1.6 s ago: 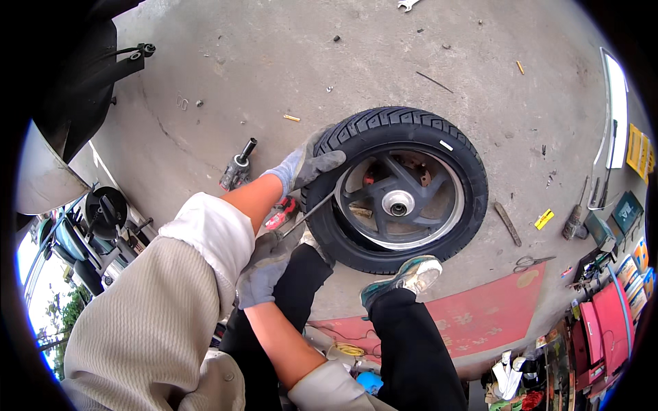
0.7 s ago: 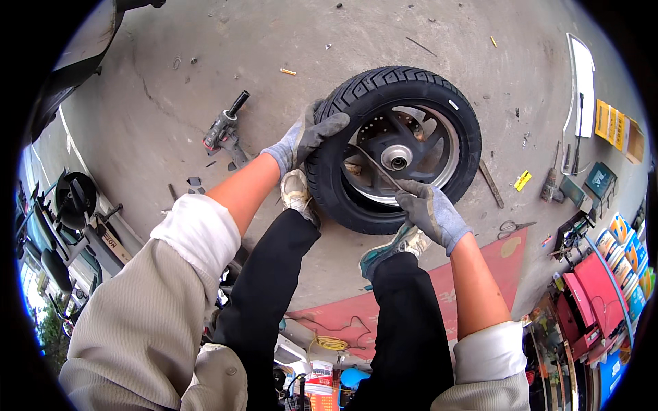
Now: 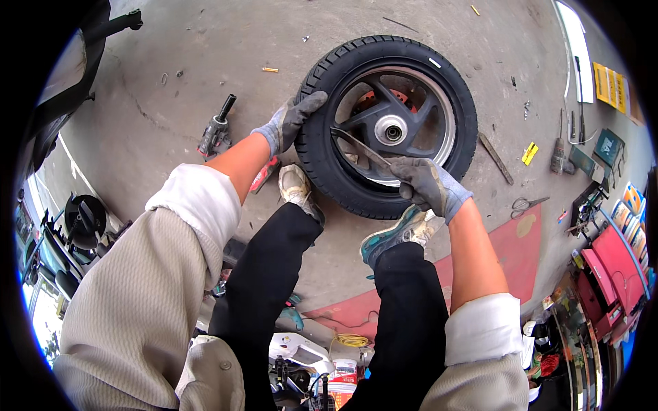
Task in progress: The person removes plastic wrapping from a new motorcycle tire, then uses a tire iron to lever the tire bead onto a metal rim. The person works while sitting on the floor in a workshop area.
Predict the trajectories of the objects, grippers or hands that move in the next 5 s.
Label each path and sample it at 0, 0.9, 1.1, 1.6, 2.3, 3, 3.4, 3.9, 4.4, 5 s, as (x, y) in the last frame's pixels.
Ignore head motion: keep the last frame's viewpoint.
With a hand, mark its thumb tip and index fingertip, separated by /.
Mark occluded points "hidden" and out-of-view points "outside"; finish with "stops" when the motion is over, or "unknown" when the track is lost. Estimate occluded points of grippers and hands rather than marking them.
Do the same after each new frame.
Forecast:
metal tire iron with curved tip: (372, 155) (339, 156) (328, 162) (282, 180) (353, 161) (375, 155) (374, 157) (332, 165) (287, 187) (339, 178)
left hand: (322, 93)/(328, 93) (331, 78)/(320, 83) (330, 83)/(317, 89) (322, 98)/(300, 97) (327, 83)/(323, 91) (318, 99)/(326, 102) (320, 104)/(328, 105) (333, 78)/(314, 72) (326, 82)/(309, 76) (334, 74)/(321, 74)
right hand: (393, 169)/(381, 170) (345, 171)/(336, 161) (316, 172)/(311, 159) (244, 207)/(233, 201) (360, 197)/(360, 185) (398, 176)/(390, 173) (395, 170)/(388, 171) (315, 181)/(317, 183) (263, 206)/(250, 212) (319, 199)/(317, 203)

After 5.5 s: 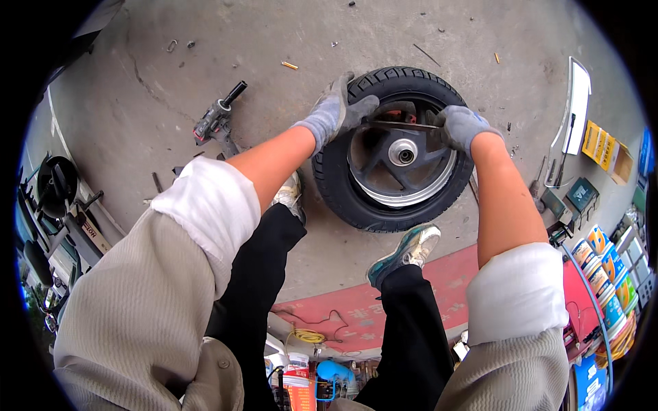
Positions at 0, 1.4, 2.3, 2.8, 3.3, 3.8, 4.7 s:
black motorcycle tire on spoked metal rim: (397, 150) (395, 148) (392, 147) (389, 140) (391, 143) (414, 154) (406, 149)
metal tire iron with curved tip: (409, 125) (383, 170) (347, 179) (285, 189) (343, 182) (422, 134) (393, 176)
left hand: (370, 105)/(343, 80) (349, 126)/(349, 119) (373, 81)/(357, 71) (370, 87)/(350, 71) (384, 81)/(360, 71) (405, 83)/(376, 61) (367, 124)/(365, 116)
right hand: (438, 139)/(434, 135) (405, 183)/(414, 191) (334, 192)/(332, 191) (249, 201)/(247, 196) (324, 208)/(319, 211) (437, 139)/(436, 134) (412, 195)/(421, 204)

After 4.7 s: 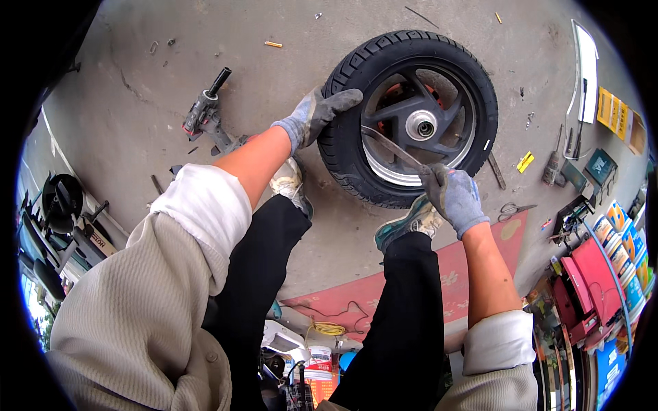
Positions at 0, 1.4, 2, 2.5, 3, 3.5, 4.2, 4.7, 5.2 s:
metal tire iron with curved tip: (399, 152) (340, 159) (324, 176) (309, 170) (287, 152) (364, 177) (384, 178) (391, 166) (445, 138)
left hand: (361, 96)/(360, 90) (388, 56)/(364, 53) (382, 74)/(346, 55) (381, 66)/(346, 54) (378, 65)/(355, 51) (377, 55)/(347, 49) (353, 111)/(322, 80) (346, 116)/(316, 83) (327, 126)/(310, 107)
right hand: (421, 172)/(433, 181) (328, 169)/(315, 171) (308, 195)/(296, 202) (295, 194)/(289, 191) (250, 160)/(243, 157) (324, 207)/(316, 203) (404, 200)/(405, 210) (411, 188)/(411, 196) (453, 165)/(461, 167)

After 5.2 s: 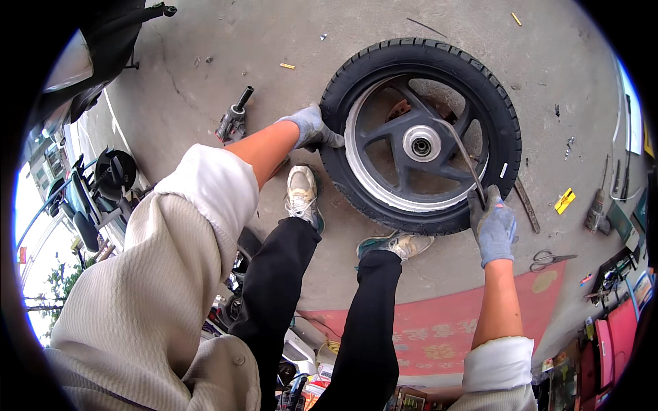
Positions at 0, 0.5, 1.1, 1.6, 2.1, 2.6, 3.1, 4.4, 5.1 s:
black motorcycle tire on spoked metal rim: (419, 138) (416, 143) (429, 146) (421, 141) (431, 145) (432, 143) (425, 139) (422, 139) (406, 141)
metal tire iron with curved tip: (468, 161) (459, 168) (465, 182) (476, 203) (444, 234) (460, 251) (477, 242) (503, 227) (472, 202)
left hand: (341, 141)/(331, 121) (337, 144)/(323, 115) (359, 110)/(349, 70) (425, 68)/(415, 43) (425, 73)/(420, 52) (437, 69)/(433, 44) (419, 68)/(428, 45) (415, 68)/(421, 38) (384, 82)/(392, 52)
right hand: (474, 192)/(485, 196) (472, 196)/(479, 202) (467, 200)/(474, 205) (501, 199)/(495, 199) (414, 274)/(421, 267) (466, 283)/(475, 275) (496, 266)/(498, 258) (523, 251)/(519, 228) (479, 231)/(480, 223)

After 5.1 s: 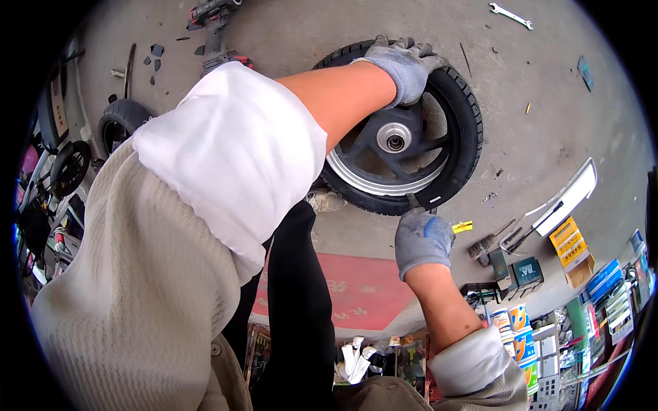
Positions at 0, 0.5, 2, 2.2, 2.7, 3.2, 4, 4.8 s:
black motorcycle tire on spoked metal rim: (394, 129) (405, 134) (398, 128) (393, 124) (377, 130) (370, 124) (374, 125) (377, 127)
metal tire iron with curved tip: (414, 203) (417, 226) (506, 84) (500, 91) (423, 211) (423, 217) (452, 240) (439, 210)
left hand: (415, 77)/(440, 60) (424, 83)/(445, 60) (366, 205)/(380, 175) (353, 196)/(369, 170) (310, 80)/(298, 44) (401, 64)/(395, 33) (412, 78)/(400, 46) (408, 78)/(401, 51)
right hand: (411, 228)/(412, 221) (423, 253)/(427, 246) (489, 106)/(491, 89) (483, 115)/(489, 104) (397, 222)/(400, 217) (394, 232)/(401, 227) (431, 275)/(437, 263) (432, 236)/(433, 230)

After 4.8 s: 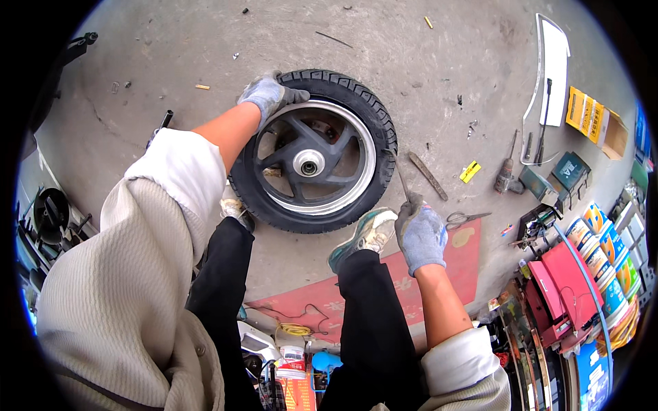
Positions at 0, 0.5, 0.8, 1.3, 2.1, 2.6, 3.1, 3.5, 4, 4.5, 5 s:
metal tire iron with curved tip: (403, 183) (376, 134) (300, 177) (271, 185) (248, 196) (255, 180) (231, 164) (244, 154) (238, 172) (243, 168) (339, 184)
left hand: (300, 101)/(284, 83) (298, 101)/(277, 85) (295, 100)/(276, 86) (300, 106)/(284, 90) (303, 107)/(291, 91) (301, 109)/(287, 90) (301, 109)/(288, 87) (305, 113)/(287, 91) (293, 119)/(277, 97) (303, 106)/(283, 79) (313, 94)/(280, 74)
right hand: (408, 210)/(411, 202) (389, 164)/(388, 155) (325, 197)/(316, 194) (283, 208)/(273, 199) (224, 227)/(222, 224) (247, 207)/(239, 214) (208, 174)/(200, 174) (209, 185)/(202, 184) (205, 195)/(199, 192) (219, 191)/(217, 187) (357, 226)/(360, 210)

